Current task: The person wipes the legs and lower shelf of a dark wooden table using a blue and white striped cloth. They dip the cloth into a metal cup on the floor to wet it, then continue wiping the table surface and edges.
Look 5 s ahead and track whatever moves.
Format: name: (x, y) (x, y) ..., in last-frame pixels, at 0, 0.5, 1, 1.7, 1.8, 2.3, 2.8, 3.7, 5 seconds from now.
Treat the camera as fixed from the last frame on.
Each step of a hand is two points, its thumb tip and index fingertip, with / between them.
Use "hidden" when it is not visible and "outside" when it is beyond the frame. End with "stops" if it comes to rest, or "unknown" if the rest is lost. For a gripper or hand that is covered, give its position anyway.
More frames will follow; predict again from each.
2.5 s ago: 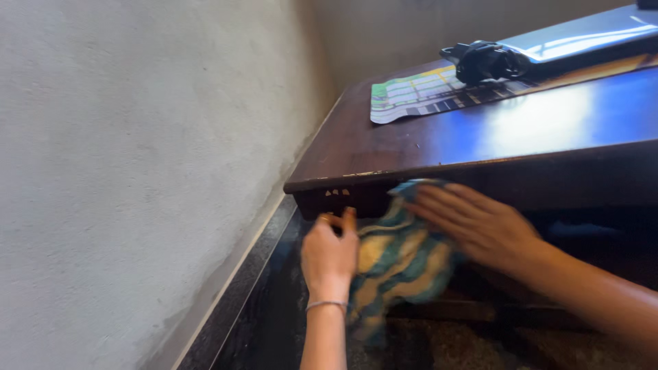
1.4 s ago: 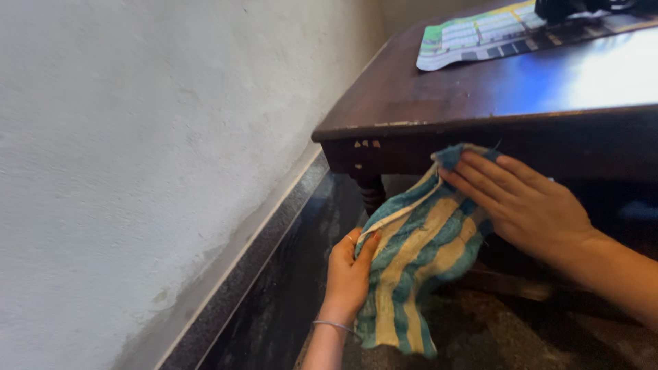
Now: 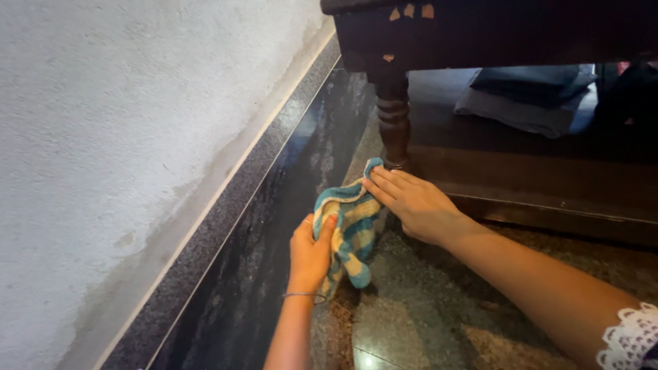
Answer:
blue and white striped cloth: (347, 221) (396, 237) (365, 242) (402, 226) (403, 228) (442, 234) (443, 225) (433, 210) (424, 208)
left hand: (333, 217)/(333, 222) (373, 222)/(362, 221) (335, 217)/(333, 227) (395, 242)/(381, 239) (393, 238)/(380, 237) (408, 182)/(387, 153) (409, 169)/(386, 151) (403, 164)/(385, 154) (403, 163)/(381, 159)
right hand: (411, 211)/(367, 179) (473, 232)/(436, 202) (431, 239)/(398, 214) (417, 206)/(422, 170) (434, 214)/(425, 175) (452, 180)/(460, 153) (450, 186)/(438, 161) (408, 164)/(384, 151) (427, 151)/(428, 127)

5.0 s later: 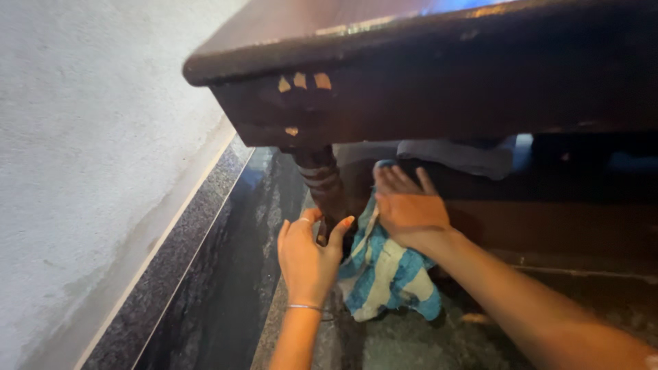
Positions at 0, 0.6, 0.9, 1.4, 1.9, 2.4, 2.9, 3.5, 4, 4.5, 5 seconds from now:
blue and white striped cloth: (387, 265) (377, 245) (370, 240) (435, 274) (423, 287) (460, 267) (443, 291) (443, 296) (505, 311) (470, 324) (453, 312)
left hand: (349, 220)/(323, 216) (347, 219)/(324, 211) (342, 219)/(321, 210) (340, 220)/(322, 209) (371, 248)/(365, 226) (374, 246)/(369, 224) (364, 239)/(366, 216) (378, 232)/(363, 215) (381, 233)/(372, 229) (375, 232)/(372, 229) (377, 238)/(376, 242)
right hand: (380, 197)/(379, 168) (345, 165)/(341, 145) (369, 171)/(378, 147) (453, 242)/(435, 198) (378, 241)/(373, 203) (426, 177)/(426, 154) (405, 247)/(388, 213) (391, 239)/(384, 199) (496, 284)/(467, 253) (420, 320)/(386, 292) (436, 294)/(389, 279)

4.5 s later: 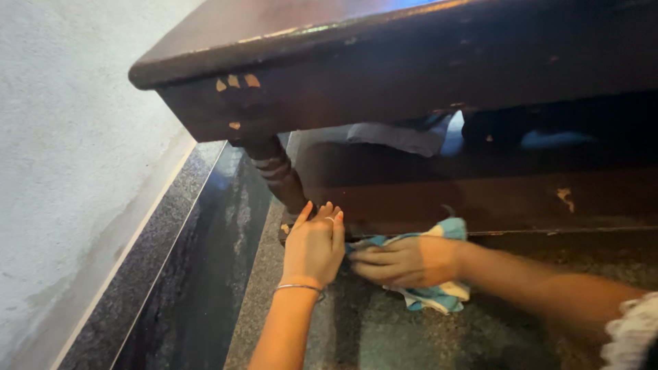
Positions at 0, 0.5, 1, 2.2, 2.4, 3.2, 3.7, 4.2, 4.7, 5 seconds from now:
blue and white striped cloth: (432, 283) (419, 276) (444, 272) (466, 263) (431, 257) (460, 243) (473, 258) (430, 269) (480, 234) (467, 247)
right hand: (390, 287)/(358, 268) (404, 263)/(360, 256) (452, 269)/(408, 257) (471, 228)/(465, 186) (391, 219)/(398, 190) (409, 183)/(416, 155) (438, 211)/(429, 180) (378, 235)/(365, 202) (449, 170)/(451, 142) (405, 203)/(422, 164)

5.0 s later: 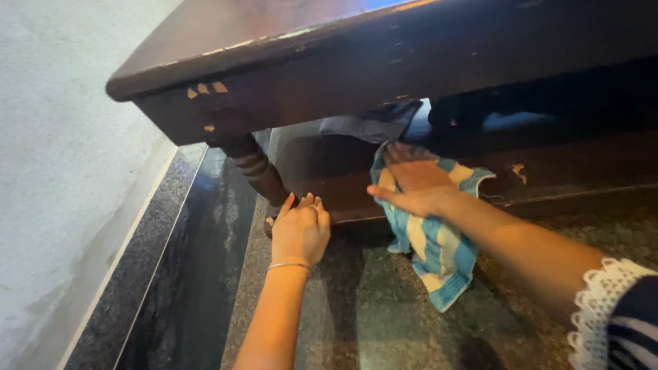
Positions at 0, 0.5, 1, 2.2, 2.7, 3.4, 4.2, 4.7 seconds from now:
blue and white striped cloth: (434, 226) (414, 219) (350, 210) (372, 122) (303, 120) (346, 104) (360, 98) (506, 88)
left hand: (320, 208)/(316, 202) (334, 192)/(325, 184) (339, 134)/(335, 133) (359, 14)/(352, 29) (217, 94)/(190, 19) (230, 101)/(200, 11) (242, 116)/(214, 23) (241, 118)/(213, 25)
right hand: (376, 190)/(392, 152) (394, 163)/(378, 181) (416, 130)/(411, 129) (382, 101)/(370, 28) (255, 90)/(227, 3) (304, 62)/outside (381, 99)/(320, 66) (533, 97)/(468, 75)

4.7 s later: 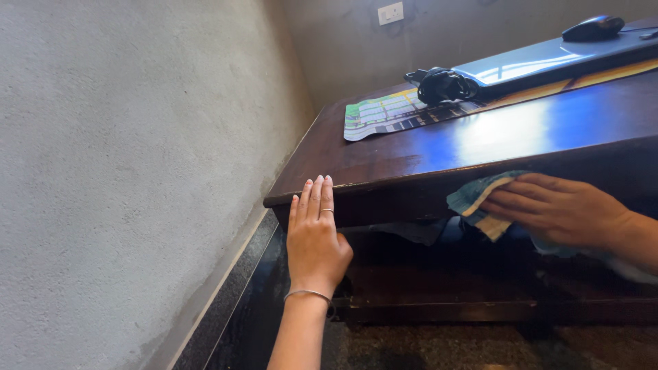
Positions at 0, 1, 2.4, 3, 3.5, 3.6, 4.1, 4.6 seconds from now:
blue and white striped cloth: (509, 214) (468, 218) (329, 235) (429, 232) (524, 235) (483, 238) (486, 233) (531, 243)
left hand: (330, 229)/(323, 177) (297, 200)/(279, 167) (268, 198)/(241, 166) (342, 215)/(323, 174) (347, 220)/(324, 178) (345, 224)/(322, 179) (328, 230)/(324, 177) (332, 227)/(320, 177)
right hand: (530, 221)/(480, 203) (486, 223)/(445, 202) (314, 210)/(281, 187) (429, 227)/(390, 208) (496, 229)/(472, 193) (472, 232)/(445, 202) (518, 220)/(468, 199) (506, 230)/(472, 196)

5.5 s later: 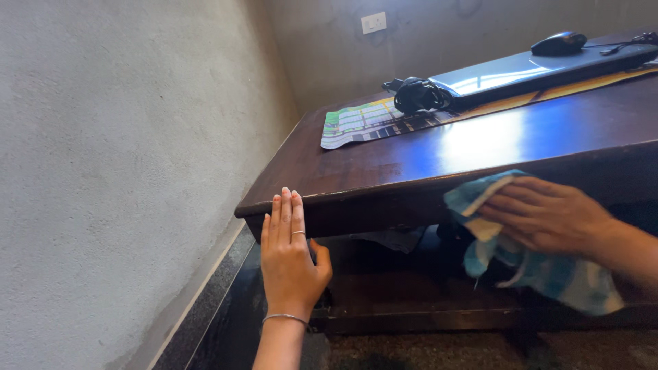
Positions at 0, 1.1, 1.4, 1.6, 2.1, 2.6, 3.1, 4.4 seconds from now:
blue and white striped cloth: (524, 249) (462, 232) (386, 235) (381, 235) outside outside outside outside
left hand: (311, 241)/(292, 193) (302, 180)/(299, 192) (306, 183)/(299, 190) (324, 186)/(315, 191) outside outside outside outside
right hand: (499, 230)/(468, 199) (414, 160)/(410, 150) (359, 177)/(354, 161) (381, 192)/(355, 184) outside unknown

